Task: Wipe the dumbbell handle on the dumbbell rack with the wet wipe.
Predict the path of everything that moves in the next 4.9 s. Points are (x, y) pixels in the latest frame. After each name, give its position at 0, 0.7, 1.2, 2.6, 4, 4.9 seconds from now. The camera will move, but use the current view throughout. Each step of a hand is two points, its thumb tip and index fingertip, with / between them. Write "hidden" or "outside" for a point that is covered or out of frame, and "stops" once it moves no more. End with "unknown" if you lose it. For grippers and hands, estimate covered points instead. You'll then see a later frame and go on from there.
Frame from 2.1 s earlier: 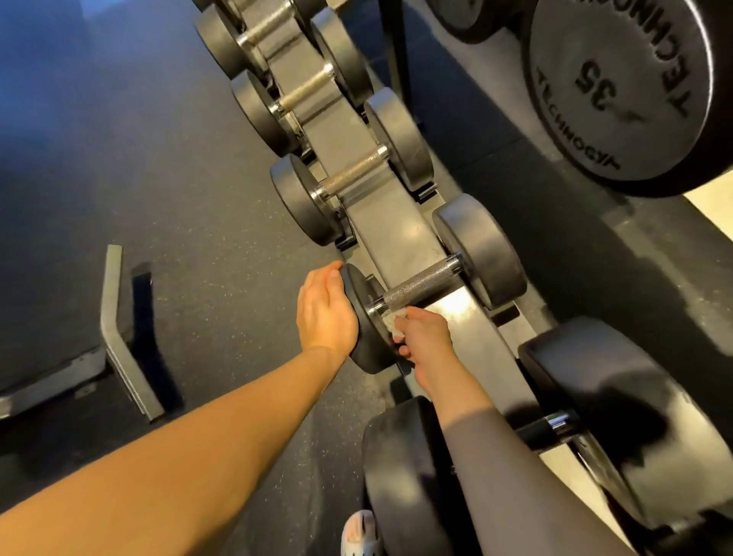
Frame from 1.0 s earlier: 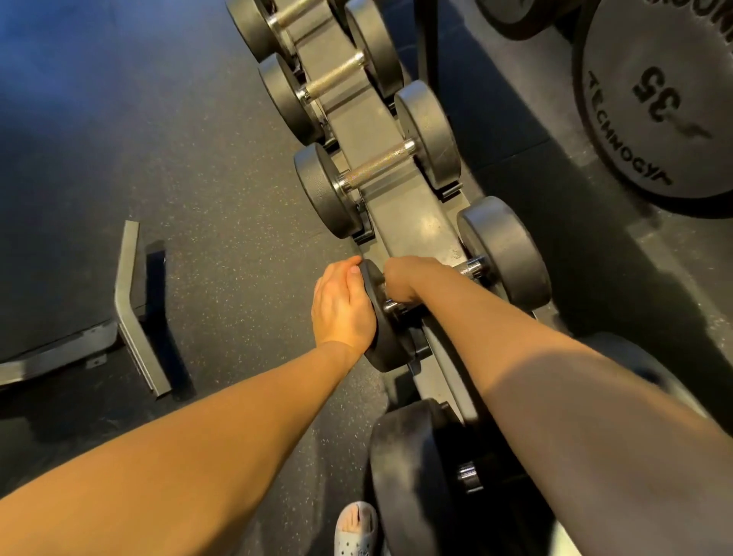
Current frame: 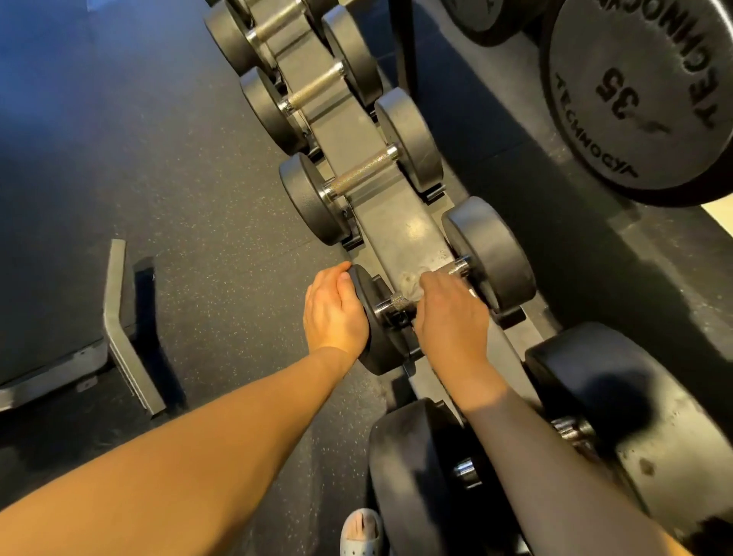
white wet wipe: (409, 292) (397, 310) (446, 277) (425, 281) (441, 252) (440, 268)
left hand: (338, 273)/(348, 264) (338, 272)/(346, 264) (349, 272)/(349, 261) (356, 272)/(350, 262) (445, 251)/(439, 254) (443, 270)/(443, 272)
right hand: (421, 301)/(421, 286) (390, 308)/(390, 327) (459, 276)/(453, 276) (446, 267)/(433, 287) (510, 211)/(513, 210) (511, 208)/(491, 233)

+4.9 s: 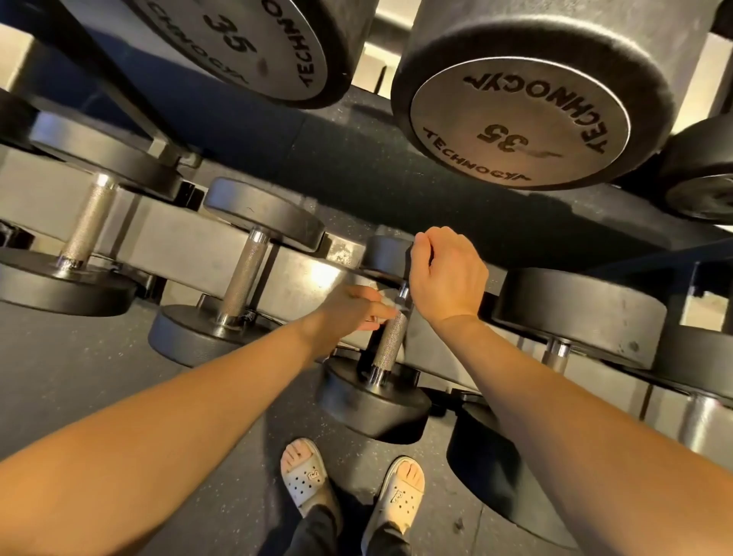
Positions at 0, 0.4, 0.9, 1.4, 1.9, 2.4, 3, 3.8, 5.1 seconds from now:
white wet wipe: (391, 307) (389, 303) (387, 298) (408, 308) (432, 320) (422, 301) (412, 305) (403, 296) (393, 364)
left hand: (396, 308)/(395, 308) (395, 292)/(407, 296) (396, 293)/(406, 292) (389, 338)/(379, 345) (411, 305)/(420, 308) (352, 356)/(363, 371) (352, 359)/(358, 375) (350, 357)/(358, 375) (349, 357)/(361, 361)
right hand: (424, 232)/(419, 258) (426, 233)/(421, 259) (425, 234)/(421, 258) (421, 231)/(420, 262) (438, 325)/(434, 317) (416, 306)/(408, 301) (412, 306)/(416, 310) (408, 299)/(415, 320) (381, 376)/(389, 383)

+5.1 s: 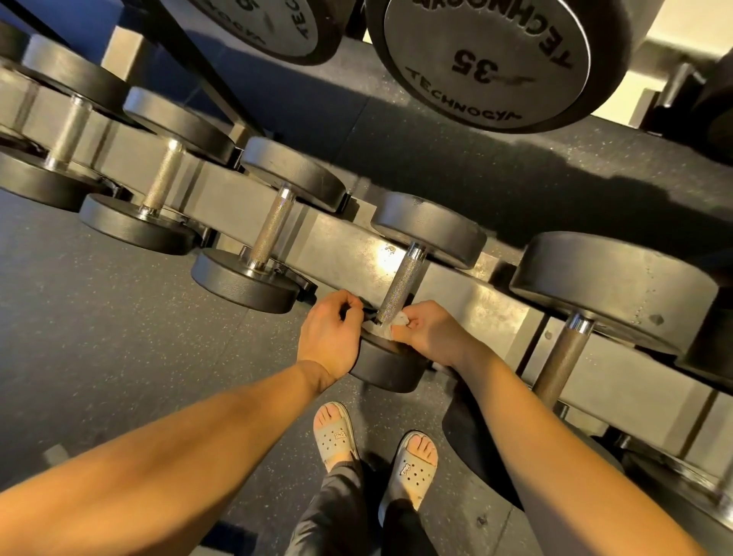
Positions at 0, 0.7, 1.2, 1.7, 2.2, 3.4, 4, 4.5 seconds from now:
white wet wipe: (397, 321) (430, 267) (392, 305) (390, 310) (410, 294) hidden (280, 265) (263, 263)
left hand: (353, 307)/(363, 312) (354, 304)/(364, 312) (355, 303)/(363, 312) (355, 304)/(363, 313) (354, 302)/(363, 312) (348, 308)/(354, 307) (195, 248)/(207, 254) (195, 265)/(220, 261)
right hand: (384, 330)/(392, 339) (431, 266)/(426, 268) (389, 307)/(400, 324) (386, 305)/(401, 314) (409, 292)/(407, 295) (360, 308)/(369, 321) (291, 260)/(284, 260) (268, 270)/(279, 280)

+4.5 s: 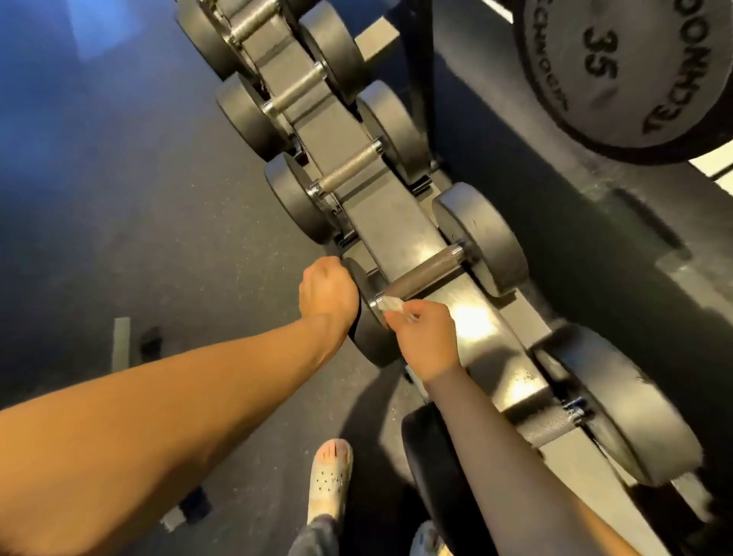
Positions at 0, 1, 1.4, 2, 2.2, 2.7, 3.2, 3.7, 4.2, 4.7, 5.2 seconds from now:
white wet wipe: (392, 305) (397, 319) (388, 308) (398, 306) (401, 309) (407, 316) (414, 323) (449, 274) (429, 279) (431, 267) (407, 266)
right hand: (390, 313)/(398, 334) (405, 310)/(398, 307) (393, 314)/(375, 320) (373, 285)/(385, 302) (407, 314)/(385, 300) (380, 282)/(390, 290) (421, 315)/(412, 314) (447, 278)/(446, 272) (437, 268)/(443, 266) (430, 263)/(425, 264) (421, 258)/(418, 248)

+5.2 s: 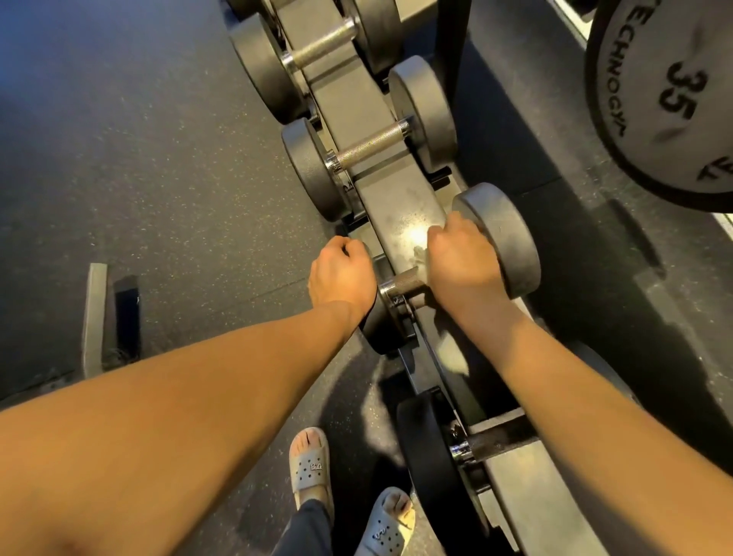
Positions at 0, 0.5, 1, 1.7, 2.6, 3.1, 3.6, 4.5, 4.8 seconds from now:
white wet wipe: (420, 259) hidden hidden (421, 241) (473, 246) (459, 241) (478, 255) (469, 255) (471, 260)
left hand: (347, 244)/(362, 259) (348, 242)/(362, 254) (349, 243)/(362, 256) (349, 244)/(362, 253) (464, 243)/(459, 262) (451, 243)/(466, 276) (465, 237)/(461, 251) (471, 244)/(484, 277) (461, 246)/(462, 261)
right hand: (435, 254)/(433, 243) (409, 279)/(405, 270) (402, 295)/(398, 283) (431, 240)/(418, 233) (512, 186)/(498, 212) (513, 188)/(501, 217) (510, 188)/(499, 216) (512, 193)/(499, 219) (514, 192)/(500, 217)

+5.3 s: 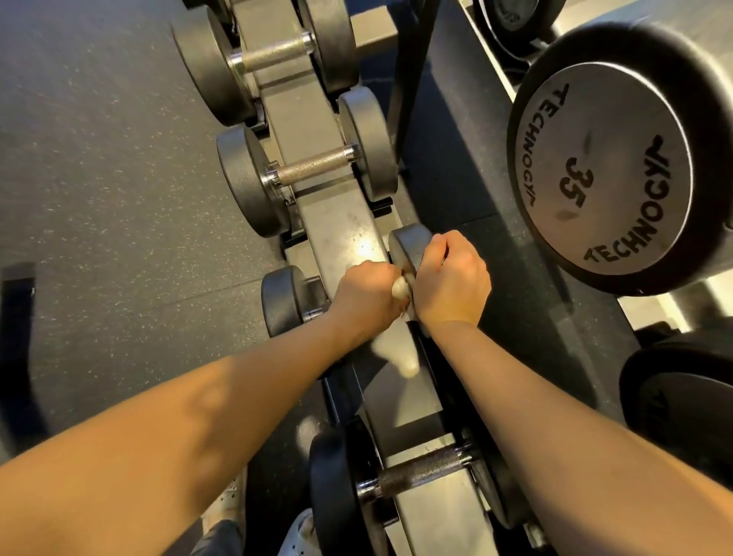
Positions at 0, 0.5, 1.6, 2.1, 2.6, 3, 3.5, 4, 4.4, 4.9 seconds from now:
white wet wipe: (402, 290) (382, 252) (380, 298) (357, 315) (353, 279) (376, 295) (389, 295) (383, 275) (394, 278) hidden
left hand: (402, 290)/(391, 292) (379, 255)/(379, 254) (382, 305)/(371, 287) (360, 307)/(347, 294) (351, 277)/(353, 270) (375, 308)/(362, 296) (390, 309)/(380, 291) (379, 306)/(379, 299) (391, 282)/(389, 273) (337, 295)/(322, 295)

